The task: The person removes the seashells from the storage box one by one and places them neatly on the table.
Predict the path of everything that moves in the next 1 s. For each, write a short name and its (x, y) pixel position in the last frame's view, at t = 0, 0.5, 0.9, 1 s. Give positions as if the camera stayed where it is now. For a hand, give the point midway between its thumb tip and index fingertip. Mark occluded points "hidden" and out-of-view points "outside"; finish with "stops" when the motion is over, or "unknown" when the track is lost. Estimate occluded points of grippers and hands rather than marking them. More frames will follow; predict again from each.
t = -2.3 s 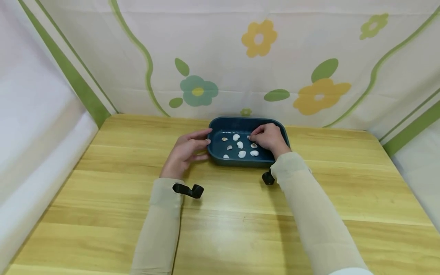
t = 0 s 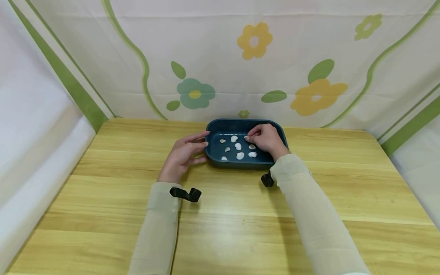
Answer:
tiny beige seashell: (246, 137) (246, 129) (242, 126) (241, 126)
right hand: (248, 138) (248, 128) (243, 125) (243, 125)

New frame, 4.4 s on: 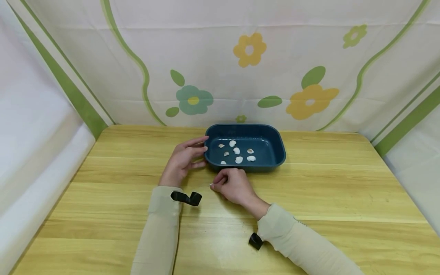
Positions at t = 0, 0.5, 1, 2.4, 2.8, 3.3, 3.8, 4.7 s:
right hand: (212, 187) (212, 187) (229, 159) (249, 151) (249, 152) (249, 152) (249, 151) (247, 147)

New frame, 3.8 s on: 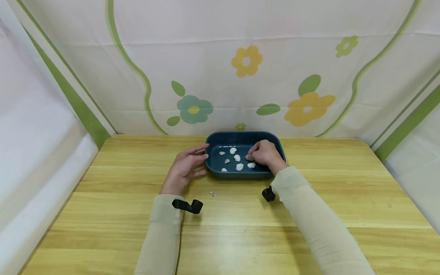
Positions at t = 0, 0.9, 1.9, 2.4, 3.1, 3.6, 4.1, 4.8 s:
small brown and white seashell: (247, 157) (245, 154) (245, 152) (245, 141) (241, 173) (239, 197) stops
right hand: (249, 157) (247, 154) (246, 151) (246, 141) (242, 174) (239, 199) (240, 197) (244, 172)

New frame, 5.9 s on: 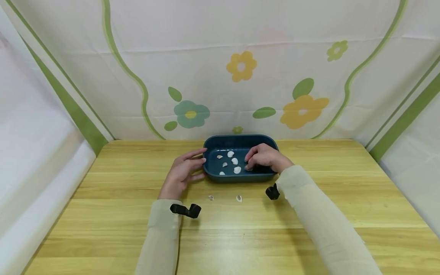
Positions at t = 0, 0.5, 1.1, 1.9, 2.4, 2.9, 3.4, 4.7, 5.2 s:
larger white seashell: (248, 167) (248, 168) (246, 167) (245, 166) (245, 164) (245, 163) (244, 160) (259, 184) (262, 193)
right hand: (247, 166) (247, 168) (246, 167) (246, 167) (247, 165) (246, 163) (244, 160) (262, 184) (263, 193)

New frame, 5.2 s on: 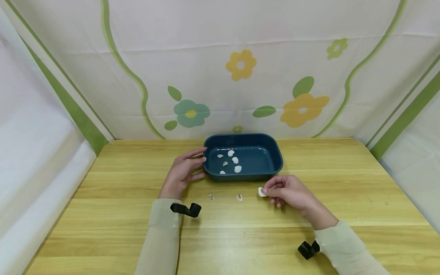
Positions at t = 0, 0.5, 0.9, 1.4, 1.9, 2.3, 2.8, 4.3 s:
right hand: (263, 192) (264, 196) (265, 194) (267, 194) (267, 194) (267, 194) (267, 194) (257, 179)

